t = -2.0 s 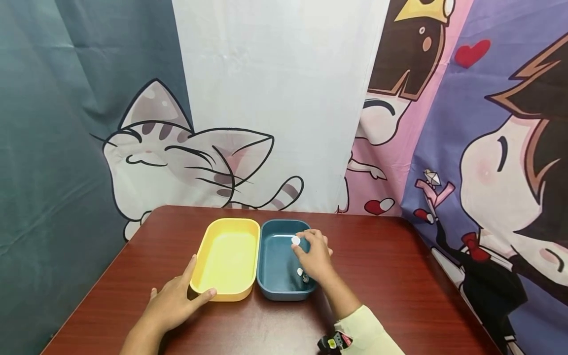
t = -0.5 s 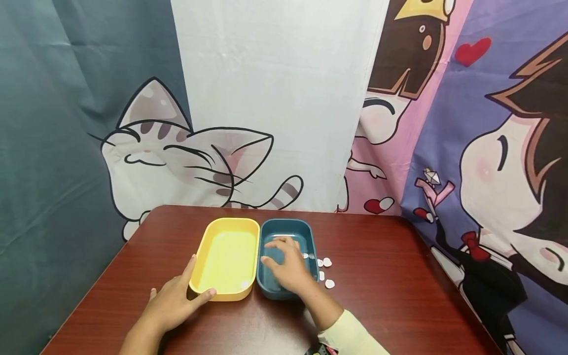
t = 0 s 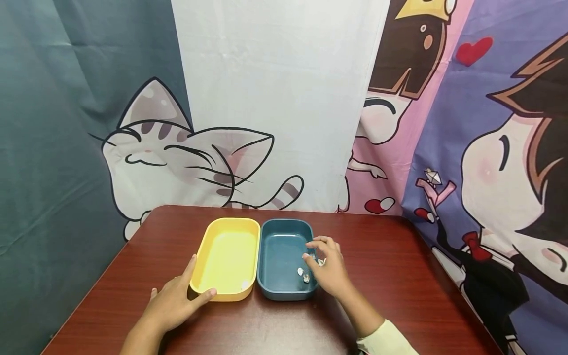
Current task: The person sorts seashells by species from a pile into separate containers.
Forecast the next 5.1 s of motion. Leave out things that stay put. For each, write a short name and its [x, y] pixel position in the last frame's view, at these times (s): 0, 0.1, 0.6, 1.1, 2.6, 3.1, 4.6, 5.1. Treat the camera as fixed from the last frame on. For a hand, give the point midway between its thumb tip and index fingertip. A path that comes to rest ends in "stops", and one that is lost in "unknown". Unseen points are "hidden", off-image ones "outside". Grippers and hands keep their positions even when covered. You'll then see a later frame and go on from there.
white seashell: [327, 262] [327, 262] [327, 262] [328, 262] [330, 258] [329, 243] [238, 252] [236, 289]
right hand: [303, 253] [310, 253] [329, 255] [331, 262] [329, 262] [328, 245] [235, 253] [227, 255]

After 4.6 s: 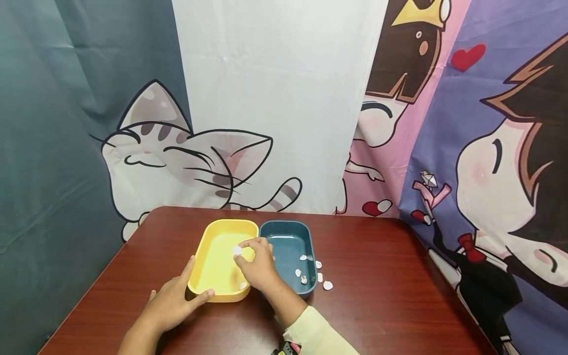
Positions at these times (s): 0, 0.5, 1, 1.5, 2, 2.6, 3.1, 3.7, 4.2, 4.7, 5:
white seashell: [237, 251] [235, 289] stops
white seashell: [328, 285] [328, 285] [328, 285] [328, 285] [328, 285] [328, 285] [328, 285] [328, 285] [328, 285] [330, 279] [332, 269]
right hand: [234, 254] [225, 256] [253, 251] [286, 247] [313, 248] [331, 265] [328, 276] [324, 290] [325, 289] [326, 284] [328, 272]

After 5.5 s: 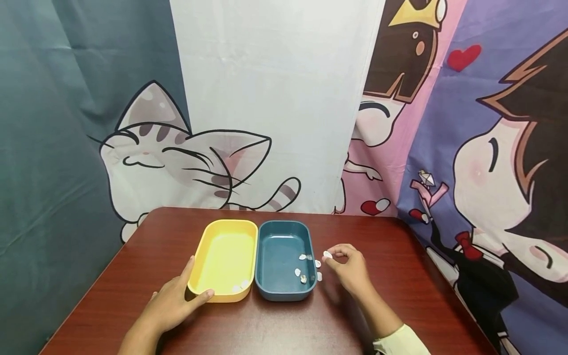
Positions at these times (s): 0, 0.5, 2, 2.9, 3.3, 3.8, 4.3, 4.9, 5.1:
white seashell: [328, 254] [301, 248] [239, 265] stops
right hand: [324, 258] [297, 251] [231, 259] [277, 250] [300, 249] [317, 253] [322, 258] [320, 266] [318, 266]

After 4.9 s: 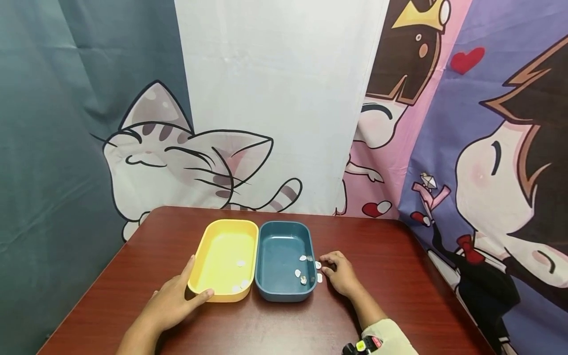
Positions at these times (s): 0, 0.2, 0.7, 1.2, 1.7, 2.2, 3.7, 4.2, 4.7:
small white seashell: [318, 264] [318, 265] [319, 265] [319, 264] [321, 263] [321, 260] [316, 234] [307, 235] [298, 235]
right hand: [320, 267] [319, 267] [317, 268] [319, 268] [319, 267] [321, 264] [314, 237] [306, 237] [297, 238]

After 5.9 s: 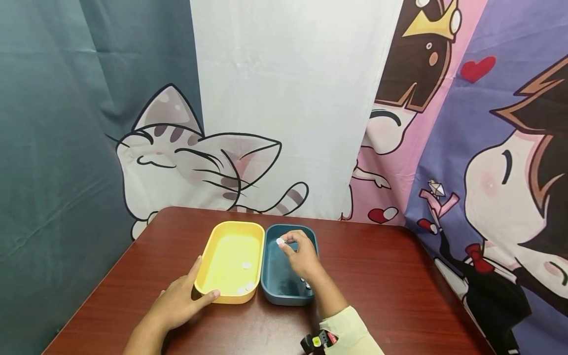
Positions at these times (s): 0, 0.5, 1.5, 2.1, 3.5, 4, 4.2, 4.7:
small white seashell: [280, 242] [267, 245] [244, 251] [252, 276] stops
right hand: [278, 244] [265, 248] [242, 253] [240, 253] [271, 246] [282, 245] [288, 246] [301, 247]

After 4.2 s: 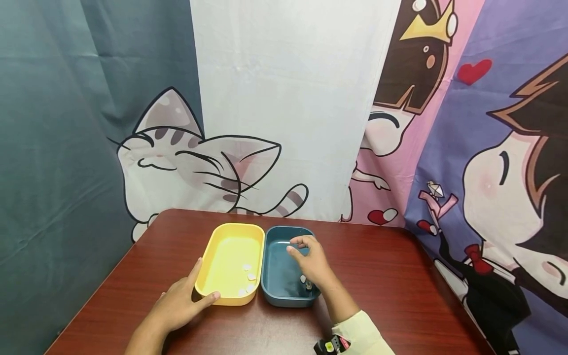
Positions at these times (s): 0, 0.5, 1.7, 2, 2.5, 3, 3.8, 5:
right hand: [288, 247] [301, 248] [320, 259] [321, 263] [324, 269] [323, 279] [323, 287] [326, 288]

